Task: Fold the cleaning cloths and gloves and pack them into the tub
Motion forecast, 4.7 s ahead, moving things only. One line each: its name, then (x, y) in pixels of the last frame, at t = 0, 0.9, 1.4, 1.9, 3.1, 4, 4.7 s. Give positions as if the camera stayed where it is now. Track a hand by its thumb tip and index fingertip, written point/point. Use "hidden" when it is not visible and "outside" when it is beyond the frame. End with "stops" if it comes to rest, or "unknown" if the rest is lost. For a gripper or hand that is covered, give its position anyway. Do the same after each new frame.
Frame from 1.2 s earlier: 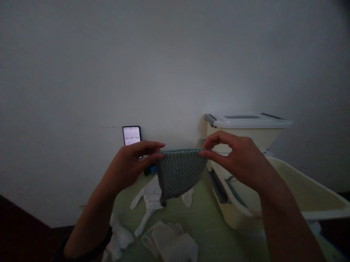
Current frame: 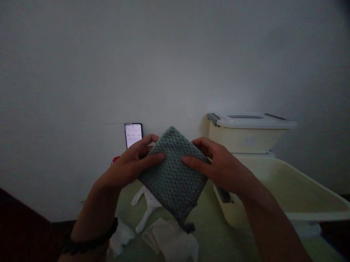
green knitted cleaning cloth: (174, 175) (179, 153) (177, 157) (177, 166) (178, 162) (178, 162) (174, 169)
left hand: (166, 156)/(165, 148) (173, 160)/(171, 148) (162, 150)/(166, 146) unknown
right hand: (184, 158)/(187, 152) (191, 150)/(188, 138) (198, 151)/(186, 139) (202, 153)/(192, 151) (204, 174)/(184, 169) (185, 167)/(190, 157) (178, 169)/(179, 159)

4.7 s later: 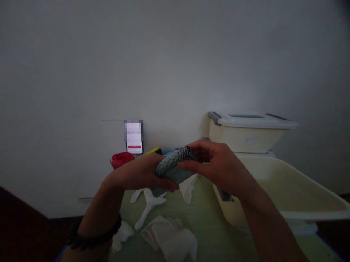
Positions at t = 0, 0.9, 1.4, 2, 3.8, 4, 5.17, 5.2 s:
green knitted cleaning cloth: (175, 167) (191, 138) (255, 143) (258, 159) hidden (258, 200) (255, 197) (255, 198)
left hand: (177, 188)/(174, 182) (196, 168)/(189, 170) (244, 167)/(235, 174) (233, 150)/(231, 149) (222, 160)/(221, 152) (222, 160)/(222, 153) (225, 163)/(217, 167) (225, 163)/(218, 167)
right hand: (179, 167)/(180, 157) (201, 144)/(198, 135) (257, 140)/(247, 133) (246, 156)/(238, 153) unknown

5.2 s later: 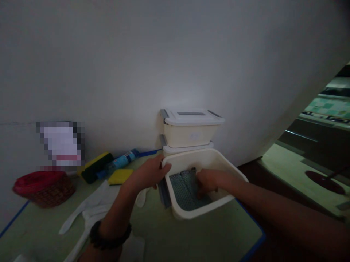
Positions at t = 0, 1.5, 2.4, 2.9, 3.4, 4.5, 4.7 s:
green knitted cleaning cloth: (195, 188) (196, 195) (193, 189) stops
cream latex glove: (134, 249) (134, 249) (134, 249) (134, 249) (134, 249) (87, 236) (83, 238)
left hand: (170, 163)/(166, 167) (170, 162)/(167, 165) (152, 172)/(153, 174) outside/(59, 251) (91, 201)/(95, 197) (106, 201)/(108, 206) (104, 200)/(106, 207)
right hand: (200, 200)/(205, 196) (187, 194)/(181, 178) (182, 173)/(182, 173) outside/(112, 245) (122, 208)/(121, 197) (134, 189)/(128, 192) (126, 198)/(128, 198)

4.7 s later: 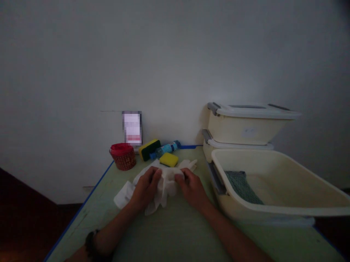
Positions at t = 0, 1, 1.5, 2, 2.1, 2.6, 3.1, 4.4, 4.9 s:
cream latex glove: (168, 182) (170, 181) (175, 187) (173, 192) (172, 192) (172, 193) (173, 194) (173, 197) (176, 205)
white fabric glove: (150, 168) (150, 168) (150, 168) (160, 173) (160, 173) (160, 176) (160, 177) (160, 175) (171, 186)
left hand: (161, 171)/(160, 178) (164, 177)/(166, 178) (155, 174)/(157, 170) (159, 177)/(159, 180) (158, 176)/(158, 179) (157, 171)/(157, 174) (157, 175)/(156, 169) (156, 167)/(153, 168) (164, 178)/(169, 177)
right hand: (176, 175)/(176, 177) (182, 171)/(182, 163) (183, 177)/(179, 171) (179, 175)/(175, 181) (177, 177)/(175, 181) (177, 177)/(174, 176) (176, 177)/(172, 173) (175, 179)/(172, 176) (176, 177)/(174, 181)

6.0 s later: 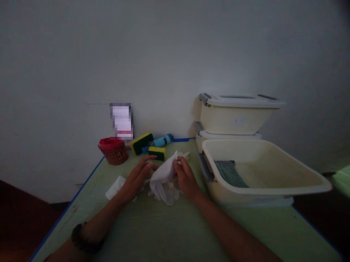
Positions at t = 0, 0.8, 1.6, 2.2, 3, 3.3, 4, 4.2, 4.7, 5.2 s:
cream latex glove: (168, 195) (168, 195) (164, 183) (165, 176) (167, 180) (166, 170) (162, 167) (159, 175) (159, 166) (160, 168)
white fabric glove: (164, 177) (159, 176) (152, 170) (148, 165) (145, 177) (145, 192) stops
left hand: (153, 165)/(156, 158) (155, 174)/(154, 173) unknown
right hand: (174, 163)/(171, 164) (169, 167)/(166, 166) (167, 183)/(164, 176) (168, 176)/(166, 166) (171, 171)/(168, 171) (176, 163)/(172, 164) (181, 160)/(174, 160) (174, 165)/(171, 161) (169, 172)/(167, 171) (170, 169)/(166, 172)

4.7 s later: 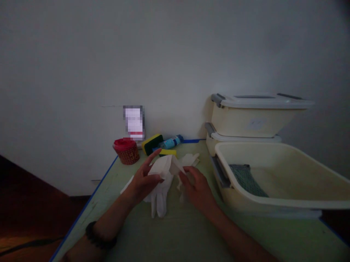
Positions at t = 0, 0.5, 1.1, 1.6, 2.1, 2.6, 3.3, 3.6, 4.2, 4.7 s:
cream latex glove: (172, 168) (173, 170) (171, 170) (163, 173) (165, 184) (172, 171) (171, 184) (168, 188) (174, 191) (170, 194)
left hand: (161, 176)/(161, 151) (160, 170)/(162, 152) (157, 160)/(155, 161) (149, 155)/(146, 156) unknown
right hand: (181, 174)/(179, 173) (182, 171)/(178, 174) (186, 169)/(182, 168) (182, 176)/(180, 172) (180, 178)/(174, 185) (184, 171)/(182, 175) (178, 183)/(173, 168) (177, 178)/(180, 171) (184, 176)/(176, 166) (175, 177)/(176, 178)

